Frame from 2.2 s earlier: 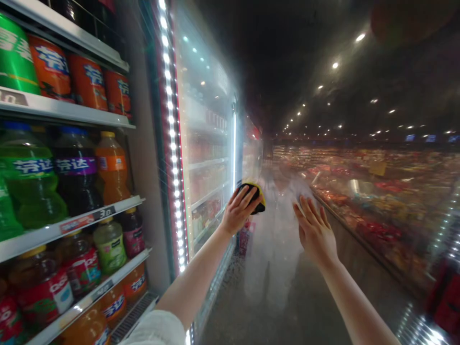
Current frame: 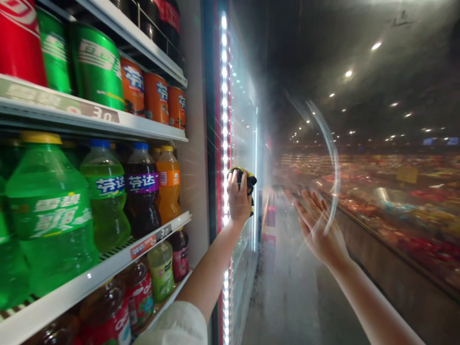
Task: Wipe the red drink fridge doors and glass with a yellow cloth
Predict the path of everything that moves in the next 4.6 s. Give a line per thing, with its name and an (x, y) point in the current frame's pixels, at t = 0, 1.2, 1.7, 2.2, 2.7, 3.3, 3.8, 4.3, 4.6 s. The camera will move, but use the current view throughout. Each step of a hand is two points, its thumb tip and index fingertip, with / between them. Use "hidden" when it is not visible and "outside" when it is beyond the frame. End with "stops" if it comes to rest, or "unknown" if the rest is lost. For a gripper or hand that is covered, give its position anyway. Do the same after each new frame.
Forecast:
yellow and black cloth: (243, 186) (282, 177) (318, 162) (344, 154) (350, 161) (392, 172) (418, 182) outside outside
left hand: (245, 195)/(246, 176) (280, 190)/(292, 169) (318, 177)/(331, 153) (347, 168)/(356, 142) (349, 180)/(370, 151) (396, 184)/(414, 162) (416, 201)/(454, 179) (459, 216)/outside outside
right hand: (302, 219)/(296, 201) (332, 201)/(319, 185) (377, 202)/(359, 188) (404, 203)/(385, 189) (440, 210)/(417, 195) outside outside outside outside

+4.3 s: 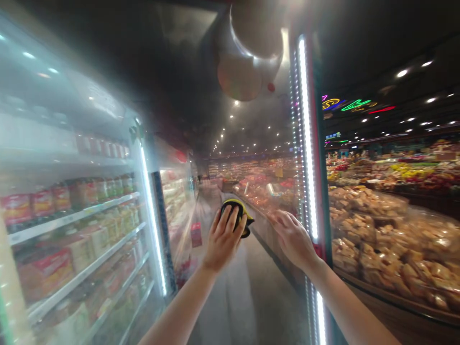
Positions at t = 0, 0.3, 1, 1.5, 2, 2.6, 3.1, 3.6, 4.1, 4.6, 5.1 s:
yellow and black cloth: (236, 217) (232, 190) (268, 178) (265, 176) (292, 191) (307, 184) (306, 166) (302, 164) (293, 173) (269, 179) (244, 186)
left hand: (238, 231)/(248, 213) (242, 204)/(245, 182) (274, 190)/(277, 170) (271, 184)/(272, 165) (291, 204)/(303, 185) (308, 196)/(317, 183) (306, 176)/(316, 163) (303, 177)/(311, 160) (292, 186)/(302, 167) (271, 192)/(280, 169) (244, 199)/(251, 176)
right hand: (282, 227)/(265, 215) (295, 219)/(279, 208) (319, 207)/(306, 198) (323, 208)/(310, 202) (326, 204)/(315, 202) (334, 199)/(324, 194) (340, 180)/(329, 177) (339, 174)/(328, 172) (324, 177)/(314, 170) (304, 181)/(295, 173) (278, 189)/(266, 181)

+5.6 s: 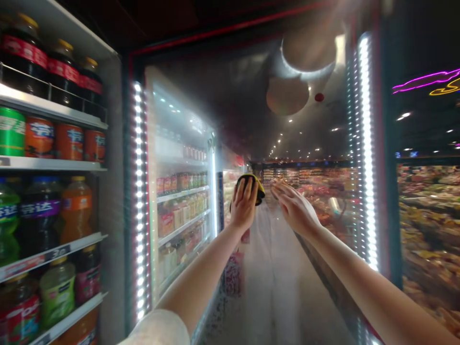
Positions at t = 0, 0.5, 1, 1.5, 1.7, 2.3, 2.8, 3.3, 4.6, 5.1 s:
yellow and black cloth: (249, 190) (216, 193) (193, 191) (183, 185) (185, 191) (168, 191) (156, 193) (144, 191) (170, 163) (188, 156)
left hand: (250, 198)/(254, 179) (219, 202)/(222, 183) (200, 199)/(198, 180) (188, 193)/(188, 174) (186, 200)/(192, 182) (167, 200)/(173, 185) (155, 201)/(160, 185) (147, 195)/(146, 180) (173, 172)/(173, 157) (190, 166)/(191, 149)
right hand: (282, 200)/(269, 189) (253, 206)/(243, 192) (236, 205)/(227, 192) (226, 200)/(218, 188) (216, 198)/(211, 186) (180, 196)/(176, 186) (167, 199)/(164, 190) (174, 196)/(169, 187) (201, 185)/(198, 179) (217, 184)/(212, 178)

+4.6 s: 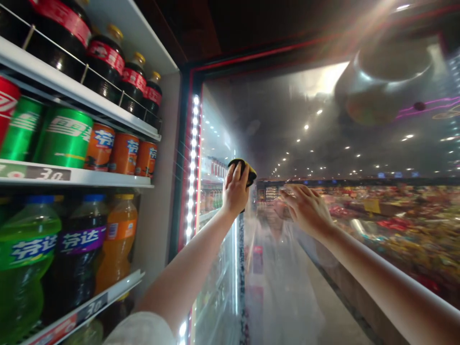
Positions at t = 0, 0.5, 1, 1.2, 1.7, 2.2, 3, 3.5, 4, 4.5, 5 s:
yellow and black cloth: (241, 173) (265, 165) (283, 160) (303, 177) (327, 165) (337, 157) (362, 161) (376, 147) (381, 151) (418, 161) (457, 171)
left hand: (243, 185)/(246, 166) (267, 177)/(271, 157) (284, 170)/(286, 149) (299, 192)/(313, 171) (331, 178)/(340, 156) (343, 171)/(348, 149) (379, 178)/(380, 157) (391, 159)/(390, 139) (391, 159)/(393, 140) (422, 173)/(437, 152) outside
right hand: (291, 201)/(280, 192) (313, 200)/(300, 191) (343, 202)/(327, 192) (354, 201)/(336, 190) (372, 190)/(357, 174) (370, 183)/(355, 165) (396, 183)/(376, 164) (435, 176)/(408, 164) outside/(433, 165) outside outside

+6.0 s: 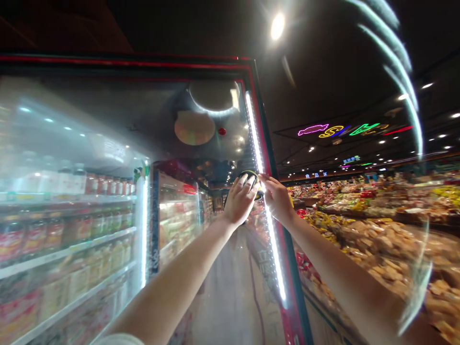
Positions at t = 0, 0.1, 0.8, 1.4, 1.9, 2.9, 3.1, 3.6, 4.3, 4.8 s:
yellow and black cloth: (249, 186) (246, 179) (229, 163) (185, 170) (145, 181) (66, 214) (35, 201) outside outside outside
left hand: (253, 193)/(260, 181) (252, 186)/(259, 176) (234, 173)/(239, 158) (191, 182)/(195, 163) (151, 195)/(156, 173) (71, 227)/(78, 202) (46, 211)/(49, 187) (2, 230)/(6, 204) outside outside
right hand: (266, 188)/(253, 174) (266, 184)/(253, 172) (249, 178)/(240, 164) (218, 193)/(208, 181) (177, 209)/(168, 193) (95, 237)/(88, 217) (82, 234)/(70, 214) (39, 245)/(35, 227) (40, 255)/(33, 236) (20, 268)/(10, 251)

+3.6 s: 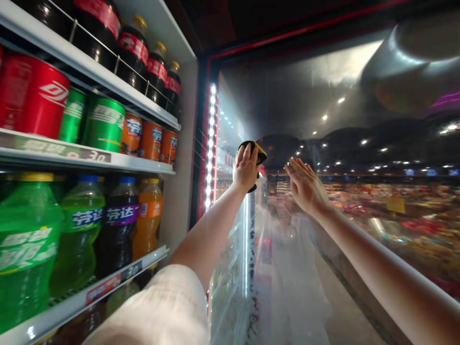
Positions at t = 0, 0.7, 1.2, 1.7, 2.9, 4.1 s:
yellow and black cloth: (251, 158) (224, 174) (223, 179) (252, 181) (289, 180) (416, 156)
left hand: (256, 166)/(258, 148) (231, 178)/(227, 162) (229, 184)/(226, 168) (258, 189)/(253, 170) (280, 193)/(276, 172) (374, 214)/(382, 187)
right hand: (293, 180)/(283, 166) (290, 188)/(281, 173) (289, 194)/(278, 181) (293, 194)/(282, 181) (280, 193)/(270, 184) (401, 172)/(386, 158)

